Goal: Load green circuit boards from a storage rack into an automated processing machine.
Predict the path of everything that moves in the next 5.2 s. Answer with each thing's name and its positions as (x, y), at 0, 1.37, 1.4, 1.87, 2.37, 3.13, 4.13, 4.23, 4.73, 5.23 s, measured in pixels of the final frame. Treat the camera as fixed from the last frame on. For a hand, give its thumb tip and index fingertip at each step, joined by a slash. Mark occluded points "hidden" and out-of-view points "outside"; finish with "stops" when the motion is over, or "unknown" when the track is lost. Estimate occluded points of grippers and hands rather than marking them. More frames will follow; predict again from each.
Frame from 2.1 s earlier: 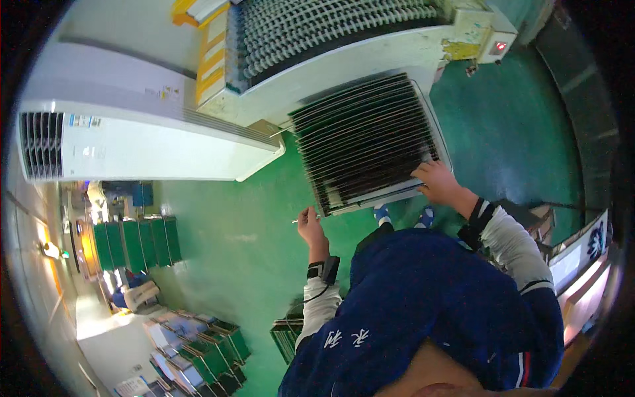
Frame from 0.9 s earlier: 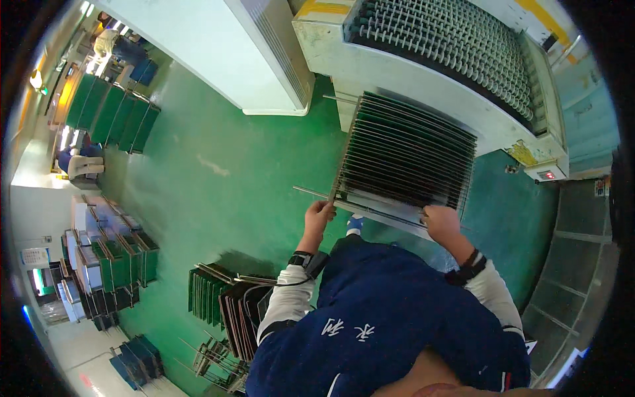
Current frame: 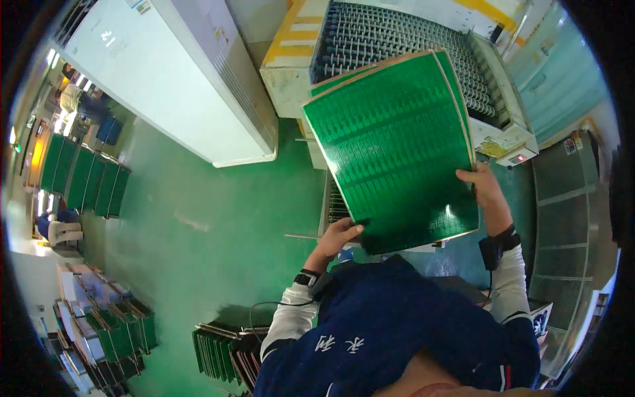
green circuit board: (389, 157) (385, 89) (385, 89) (378, 78) (383, 70) (382, 64) (381, 59) (381, 57) (386, 49) (386, 37)
green circuit board: (407, 144) (449, 110) (449, 110) (446, 102) (450, 95) (447, 94) (453, 87) (455, 84) (456, 77) (455, 65)
left hand: (362, 227)/(364, 224) (310, 139)/(312, 140) (309, 138)/(311, 139) (304, 127)/(303, 124) (314, 117)/(313, 115) (314, 111)/(313, 110) (315, 103)/(318, 110) (316, 102)/(318, 115) (378, 98)/(364, 77) (381, 81)/(366, 61)
right hand: (457, 170)/(453, 164) (483, 151)/(475, 149) (480, 155)/(472, 153) (490, 143)/(484, 141) (491, 136)/(485, 134) (489, 140)/(483, 137) (483, 137)/(475, 143) (477, 136)/(469, 143) (443, 113)/(447, 94) (439, 94)/(443, 78)

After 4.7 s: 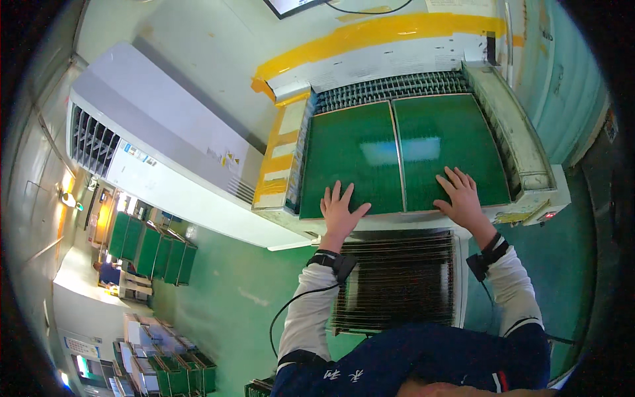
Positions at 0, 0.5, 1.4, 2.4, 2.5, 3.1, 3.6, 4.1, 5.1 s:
green circuit board: (352, 159) (357, 134) (359, 130) (357, 127) (358, 126) (362, 113) stops
green circuit board: (446, 151) (446, 130) (443, 124) (440, 119) (441, 119) (449, 114) (441, 102) stops
left hand: (366, 206)/(349, 185) (369, 182)/(353, 162) (367, 176)/(351, 157) (365, 173)/(349, 156) (364, 173)/(348, 156) (368, 184)/(357, 166) (370, 189)/(358, 171) stops
right hand: (438, 203)/(440, 176) (434, 177)/(436, 153) (434, 168)/(435, 145) (431, 164)/(432, 143) (429, 164)/(431, 143) (426, 174)/(429, 152) (428, 191)/(431, 168) stops

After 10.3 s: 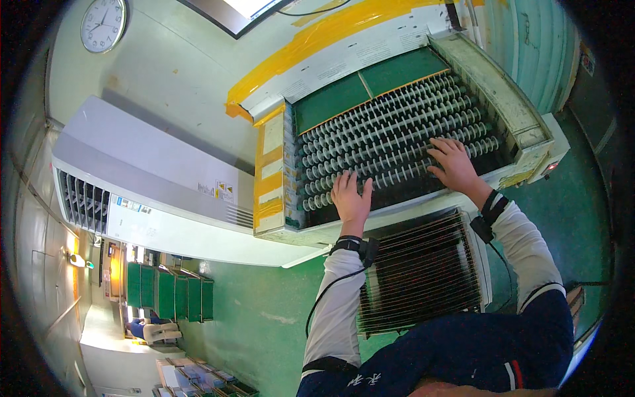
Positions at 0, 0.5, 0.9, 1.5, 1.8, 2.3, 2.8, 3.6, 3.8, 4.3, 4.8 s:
green circuit board: hidden hidden hidden hidden hidden hidden (385, 246) (356, 263) (353, 266) (356, 142) (379, 131)
left hand: (369, 182)/(353, 174) (367, 182)/(353, 175) (361, 180)/(347, 173) (359, 180)/(346, 175) (356, 206)/(345, 194) (364, 302)/(344, 293) (370, 299)/(356, 299) stops
right hand: (433, 169)/(431, 151) (429, 172)/(430, 153) (423, 169)/(425, 153) (421, 167)/(424, 152) (419, 165)/(425, 153) (411, 241)/(410, 227) (402, 228)/(413, 218) (396, 218)/(408, 213) (401, 215)/(413, 209) (431, 101)/(426, 105) (421, 137)/(420, 138)

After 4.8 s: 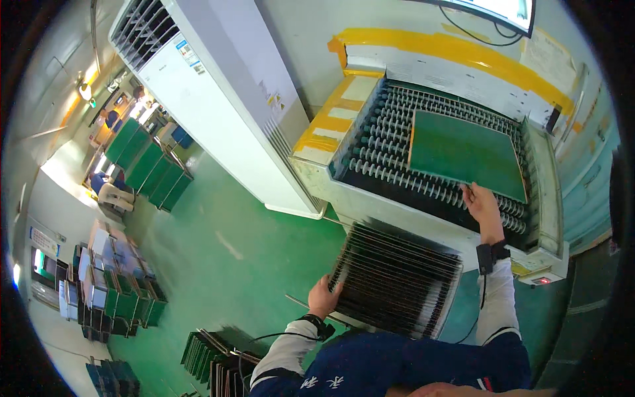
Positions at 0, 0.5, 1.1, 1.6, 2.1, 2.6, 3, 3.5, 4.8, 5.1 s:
green circuit board: (464, 152) (467, 142) (474, 132) stops
green circuit board: hidden hidden hidden (400, 232) (394, 236) (394, 248) (406, 228) (451, 202) (460, 190) (460, 188)
right hand: (475, 182)/(473, 182) (466, 167)/(459, 171) (421, 216)/(416, 223) (401, 247)/(408, 244) (401, 242)/(409, 243) (410, 239)/(417, 239) (454, 212)/(464, 213) (470, 232)/(469, 227) (447, 224)/(442, 229) (444, 221)/(435, 227)

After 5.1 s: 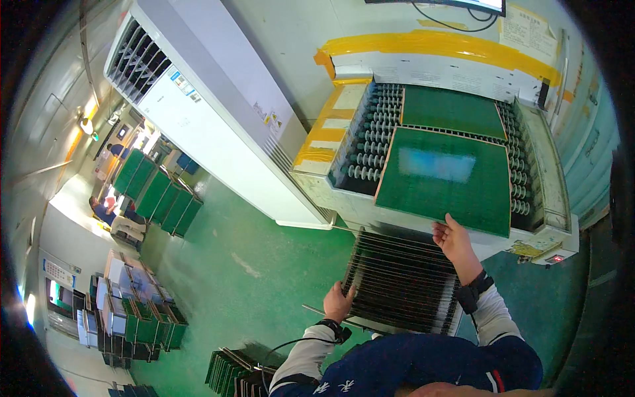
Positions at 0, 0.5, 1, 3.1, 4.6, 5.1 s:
right hand: (447, 214)/(439, 221) (417, 250)/(425, 246) (419, 244)/(429, 246) stops

